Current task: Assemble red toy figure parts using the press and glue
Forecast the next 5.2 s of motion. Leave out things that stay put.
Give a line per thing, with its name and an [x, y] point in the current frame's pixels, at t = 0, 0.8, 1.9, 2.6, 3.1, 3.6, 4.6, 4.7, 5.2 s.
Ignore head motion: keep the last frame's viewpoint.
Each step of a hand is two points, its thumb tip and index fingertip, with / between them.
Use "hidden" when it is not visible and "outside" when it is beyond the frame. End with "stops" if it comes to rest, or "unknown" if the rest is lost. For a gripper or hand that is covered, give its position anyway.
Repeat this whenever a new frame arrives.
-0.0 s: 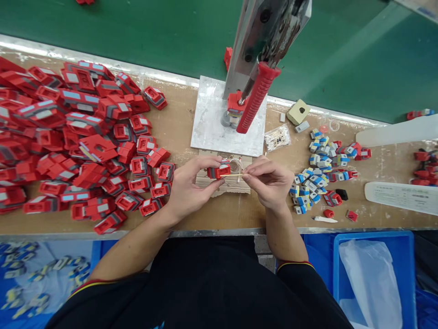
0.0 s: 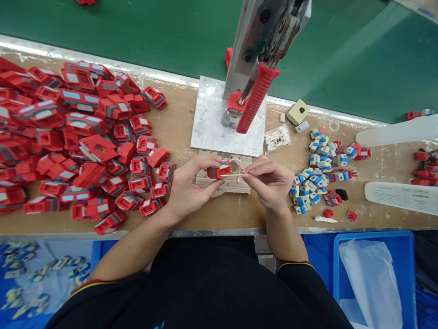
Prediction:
red toy body shell: [218, 171] [217, 171] [204, 159] [209, 167] [216, 173] [214, 180] [235, 208] [236, 201] [246, 208]
wooden cotton swab: [235, 175] [241, 172] [265, 165] stops
blue, white and yellow toy part: hidden hidden hidden [301, 166] [245, 177] [243, 181] [242, 226] [244, 221] [248, 226]
left hand: [226, 180]/[221, 168] [223, 177]/[222, 165] [214, 169]/[201, 147] [207, 173]/[208, 146] [212, 178]/[222, 154] [223, 189]/[211, 180] unknown
right hand: [241, 174]/[246, 178] [246, 171]/[249, 175] [262, 171]/[261, 159] [309, 171]/[304, 148] [235, 191]/[236, 161] [231, 189]/[237, 172] [218, 255]/[225, 190] [217, 247]/[237, 188] [300, 244]/[243, 201]

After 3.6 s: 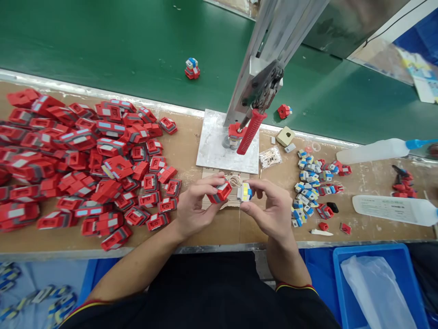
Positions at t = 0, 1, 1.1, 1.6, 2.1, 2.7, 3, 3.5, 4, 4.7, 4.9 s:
red toy body shell: [220, 192] [239, 215] [239, 209] [248, 214] [258, 224] [247, 209] [213, 148] [229, 142] [194, 165] [231, 186] [208, 141]
blue, white and yellow toy part: [244, 192] [245, 230] [247, 225] [251, 229] [261, 239] [249, 225] [214, 158] [201, 165] [178, 178] [215, 194] [202, 156]
assembled red and blue toy figure: [235, 133] [235, 133] [235, 133] [235, 133] [235, 133] [235, 133] [235, 133] [240, 132] [218, 162] [294, 196] [322, 178]
press lever with red grip: [250, 133] [250, 133] [250, 133] [250, 133] [250, 133] [250, 133] [251, 129] [369, 53] outside stops
right hand: [235, 199]/[239, 185] [225, 259]/[231, 199] [225, 252]/[241, 197] [292, 238]/[246, 208] [282, 201]/[257, 220] [287, 194]/[256, 197] [250, 165]/[232, 151] unknown

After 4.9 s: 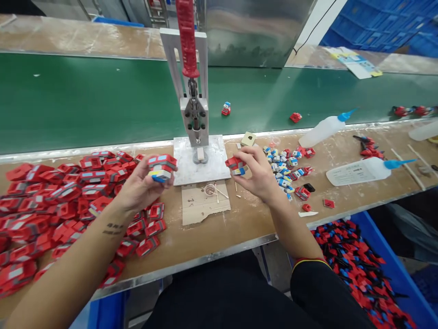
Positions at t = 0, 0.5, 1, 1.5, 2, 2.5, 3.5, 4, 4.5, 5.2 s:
red toy body shell: [163, 164] [170, 151] [188, 146] [196, 147] stops
wooden cotton swab: [236, 186] [236, 186] [236, 186] [236, 186] [236, 186] [236, 186] hidden hidden hidden [225, 182]
blue, white and yellow toy part: [160, 175] [174, 160] hidden hidden hidden hidden hidden hidden hidden hidden
assembled red and blue toy figure: [236, 165] [225, 126] [245, 136] stops
press lever with red grip: [188, 35] [188, 35] [188, 35] [200, 59] [203, 151] [197, 152] [201, 148] stops
red toy body shell: [142, 159] [142, 159] [142, 159] [142, 159] [142, 159] [142, 159] [142, 159] [145, 157] [157, 185] [188, 193]
left hand: [156, 181]/[164, 160] [180, 160]/[170, 145] [195, 155]/[191, 139] [202, 157]/[200, 142] [201, 156]/[202, 141] [201, 156]/[202, 140] [202, 156]/[203, 142] [153, 162]/[150, 153] [156, 173]/[167, 160] [200, 197]/[191, 183]
right hand: [233, 172]/[228, 156] [225, 131]/[224, 128] [239, 107]/[238, 87] [168, 88]/[162, 33] [203, 155]/[203, 139] [185, 165]/[215, 154] [189, 163]/[210, 162] [221, 196]/[224, 190] [210, 189]/[209, 193] [225, 177]/[232, 177]

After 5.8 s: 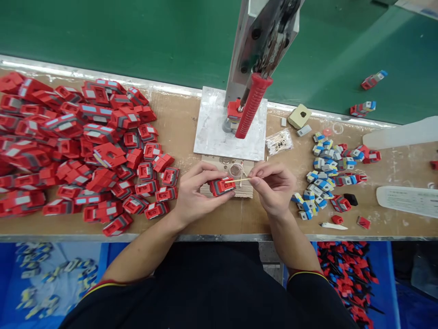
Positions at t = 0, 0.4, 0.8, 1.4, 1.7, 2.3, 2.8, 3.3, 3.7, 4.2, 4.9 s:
wooden cotton swab: [239, 180] [235, 182] [241, 178] [242, 171] [249, 167] [239, 181] [240, 180] [242, 177] [242, 171] [266, 168] [266, 168]
red toy body shell: [222, 186] [222, 187] [218, 186] [219, 175] [217, 170] [222, 176] [220, 175] [220, 176] [218, 173] [211, 167] [213, 192]
left hand: [235, 189]/[230, 176] [234, 190]/[230, 177] [233, 189]/[227, 176] [230, 181]/[224, 167] [225, 178]/[222, 163] [227, 182]/[229, 168] [224, 180]/[228, 168] [222, 178]/[227, 169] [221, 178]/[222, 165] [208, 168]/[196, 149] [218, 184]/[212, 158]
right hand: [250, 178]/[256, 180] [246, 179]/[251, 182] [249, 177]/[255, 182] [245, 171]/[246, 176] [252, 168]/[255, 173] [245, 180]/[251, 185] [244, 179]/[250, 184] [245, 177]/[251, 183] [247, 173]/[247, 178] [338, 167]/[334, 161] [304, 190]/[295, 170]

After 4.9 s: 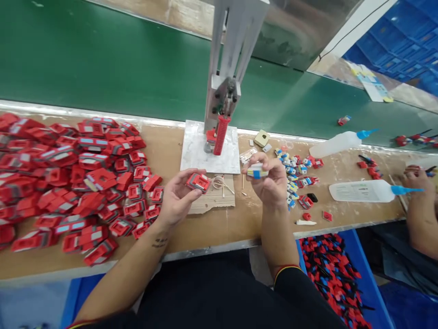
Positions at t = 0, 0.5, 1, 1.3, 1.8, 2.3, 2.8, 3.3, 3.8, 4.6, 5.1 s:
red toy body shell: [211, 135] [211, 135] [211, 135] [211, 135] [211, 135] [211, 135] [211, 135] [211, 138] [210, 142] [229, 180] [250, 184]
blue, white and yellow toy part: hidden hidden hidden hidden hidden hidden hidden hidden hidden [230, 192] [245, 196]
press lever with red grip: [221, 135] [221, 135] [221, 135] [221, 135] [221, 135] [221, 135] [221, 135] [220, 134] outside outside outside
red toy body shell: [198, 182] [199, 182] [202, 185] [203, 186] [198, 184] [205, 200] [203, 190] [206, 145] [204, 150] [209, 185] [203, 159]
blue, white and yellow toy part: [257, 172] [229, 181] [225, 184] [213, 186] [203, 190] [205, 208] [201, 204] [207, 157] [196, 160] [191, 200] [192, 175]
left hand: [203, 190]/[197, 172] [199, 188]/[194, 167] [200, 187]/[203, 172] [204, 189]/[205, 172] [213, 203]/[200, 173] [212, 222]/[204, 187] [210, 209]/[200, 182] [210, 170]/[211, 152] [197, 177]/[206, 153] [185, 232]/[210, 186] [197, 197]/[205, 158]
right hand: [261, 183]/[256, 172] [222, 194]/[227, 182] [220, 196]/[221, 184] [212, 195]/[207, 184] [207, 196]/[203, 183] [208, 221]/[201, 180] [219, 206]/[208, 178] [219, 165]/[206, 159] unknown

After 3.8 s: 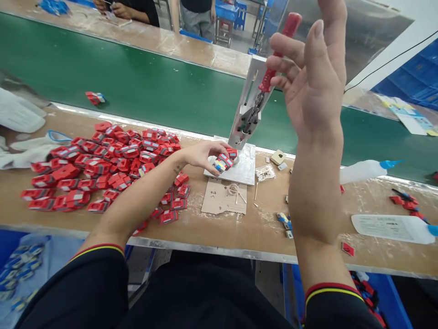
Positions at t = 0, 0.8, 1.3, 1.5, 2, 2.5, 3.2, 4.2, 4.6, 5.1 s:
red toy body shell: [232, 153] [244, 179] [259, 182] [265, 179] [269, 189] [275, 190] [275, 190] [278, 192] [278, 193] [272, 203]
blue, white and yellow toy part: hidden [243, 191] [255, 195] [262, 192] [268, 195] [273, 196] [273, 196] [274, 199] [275, 199] [279, 213]
press lever with red grip: [280, 51] [276, 68] [276, 68] [276, 68] [276, 68] [276, 68] [252, 147] [241, 149] stops
red toy body shell: [224, 161] [226, 188] [223, 167] [220, 148] [224, 148] [235, 149] [236, 149] [235, 150] [231, 147] [231, 147]
blue, white and yellow toy part: [218, 166] [214, 190] [216, 174] [219, 157] [225, 156] [234, 158] hidden hidden hidden hidden
left hand: [217, 180]/[227, 162] [208, 209]/[228, 184] [217, 191]/[228, 163] [223, 170]/[221, 145] [228, 159]/[224, 143] [235, 159]/[234, 145] [235, 158]/[236, 146] [235, 158]/[236, 149] [231, 159]/[231, 144] [253, 220]/[263, 199]
right hand: [317, 33]/outside [238, 201]/[242, 175] [253, 205]/[257, 179] [262, 201]/[264, 175] [264, 196]/[267, 187] [273, 176]/[279, 161] [242, 136]/[239, 133] [233, 159]/[239, 160] [281, 203]/[284, 193] [275, 214]/[275, 197]

